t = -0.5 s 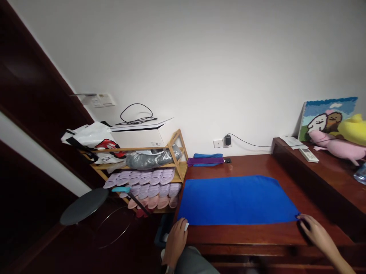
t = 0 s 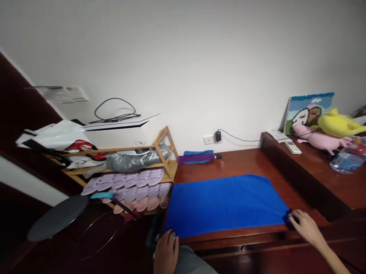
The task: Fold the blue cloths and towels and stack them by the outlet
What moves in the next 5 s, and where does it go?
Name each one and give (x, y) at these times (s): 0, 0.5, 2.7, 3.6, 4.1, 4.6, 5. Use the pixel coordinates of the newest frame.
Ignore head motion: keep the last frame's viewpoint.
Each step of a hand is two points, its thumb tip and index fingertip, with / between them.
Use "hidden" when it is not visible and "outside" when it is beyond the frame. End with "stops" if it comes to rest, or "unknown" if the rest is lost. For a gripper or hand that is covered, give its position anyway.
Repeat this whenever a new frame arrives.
royal blue towel: (225, 204) (227, 205) (218, 208) (192, 217) (190, 216) (238, 187) (224, 198)
left hand: (176, 239)/(177, 234) (206, 240)/(213, 235) unknown
right hand: (288, 215)/(288, 216) (261, 173)/(262, 173) (236, 167)/(236, 170) (175, 191)/(172, 190) (186, 175)/(188, 174) (249, 143)/(247, 141) (241, 150)/(241, 149)

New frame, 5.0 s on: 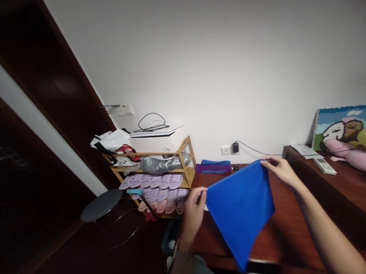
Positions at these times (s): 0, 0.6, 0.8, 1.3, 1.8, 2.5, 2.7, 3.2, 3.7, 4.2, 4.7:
royal blue towel: (242, 208) (241, 208) (238, 211) (235, 212) (234, 214) (234, 220) (233, 217) (234, 217) (230, 213) (234, 218) (233, 219)
left hand: (205, 191)/(207, 191) (194, 178)/(190, 179) (194, 183)/(190, 182) (218, 185)/(219, 184) (229, 222)/(228, 211) (226, 218)/(225, 207) (228, 223)/(224, 211) (230, 225)/(227, 213) (249, 201)/(249, 194) (213, 196)/(212, 189) (212, 198)/(211, 191)
right hand: (260, 162)/(260, 162) (292, 188)/(291, 188) (296, 191)/(294, 191) (248, 181)/(247, 179) (240, 215)/(240, 204) (244, 217)/(249, 207) (244, 207)/(243, 197) (250, 200)/(251, 192) stops

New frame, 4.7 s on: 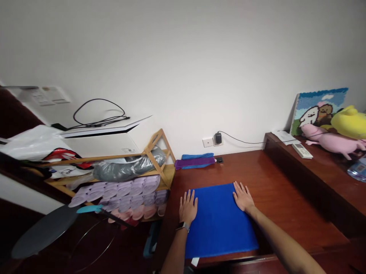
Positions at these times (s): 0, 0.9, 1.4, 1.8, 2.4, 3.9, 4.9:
left hand: (195, 199)/(193, 190) (201, 194)/(200, 186) (210, 220)/(210, 206) (218, 228)/(216, 214) (218, 214)/(214, 202) (213, 206)/(209, 195) (220, 196)/(220, 186)
right hand: (234, 192)/(234, 183) (234, 193)/(235, 183) (238, 198)/(239, 188) (240, 219)/(240, 206) (240, 219)/(240, 206) (236, 202)/(236, 192) (232, 190)/(232, 181)

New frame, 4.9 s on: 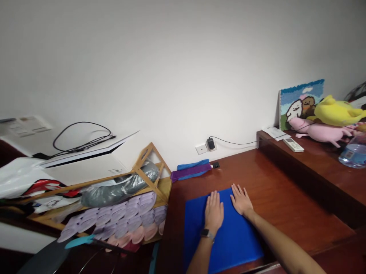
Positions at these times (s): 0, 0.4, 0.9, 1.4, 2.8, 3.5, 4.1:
royal blue towel: (222, 228) (222, 228) (222, 228) (222, 228) (222, 228) (222, 228) (218, 239)
left hand: (220, 204)/(219, 194) (217, 202)/(214, 194) (198, 207)/(195, 198) (218, 206)/(217, 195) (244, 233)/(239, 214) (186, 269)/(186, 252) outside
right hand: (232, 196)/(232, 186) (232, 196)/(232, 186) (233, 197)/(233, 187) (234, 204)/(233, 193) (246, 231)/(243, 215) (250, 242)/(244, 225) outside/(255, 261)

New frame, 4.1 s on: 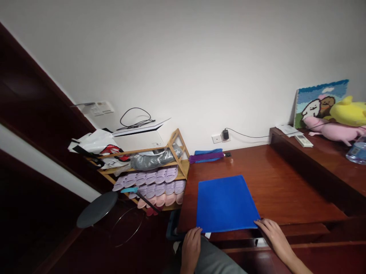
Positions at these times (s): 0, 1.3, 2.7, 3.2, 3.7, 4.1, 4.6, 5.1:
royal blue towel: (225, 202) (263, 176) (254, 157) (258, 161) stops
purple towel: (206, 157) (206, 157) (206, 157) (206, 157) (206, 157) (206, 157) (204, 157) (193, 127)
left hand: (197, 235)/(203, 229) (230, 159)/(231, 157) (204, 197)/(205, 191) (204, 197)/(206, 191) (205, 199)/(206, 192) stops
right hand: (265, 232)/(252, 219) (291, 151)/(290, 155) (263, 170)/(264, 165) (266, 176)/(267, 170) (227, 166)/(225, 163) (222, 163)/(220, 158) (221, 160)/(218, 152) (189, 87)/(180, 65)

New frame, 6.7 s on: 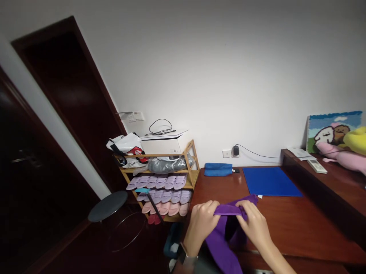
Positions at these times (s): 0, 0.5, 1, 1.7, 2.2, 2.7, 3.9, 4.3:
purple towel: (226, 228) (224, 218) (230, 218) (215, 228) (239, 208) (242, 221) (237, 169) (245, 212)
left hand: (213, 209)/(219, 209) (193, 209)/(197, 206) (170, 196)/(175, 195) (162, 196)/(159, 195) (165, 198)/(162, 197) (163, 199)/(160, 199) (178, 173)/(177, 171) (192, 229)/(193, 228)
right hand: (240, 210)/(236, 207) (258, 213)/(257, 215) (277, 207)/(276, 207) (286, 233)/(284, 234) (345, 190)/(342, 178) unknown

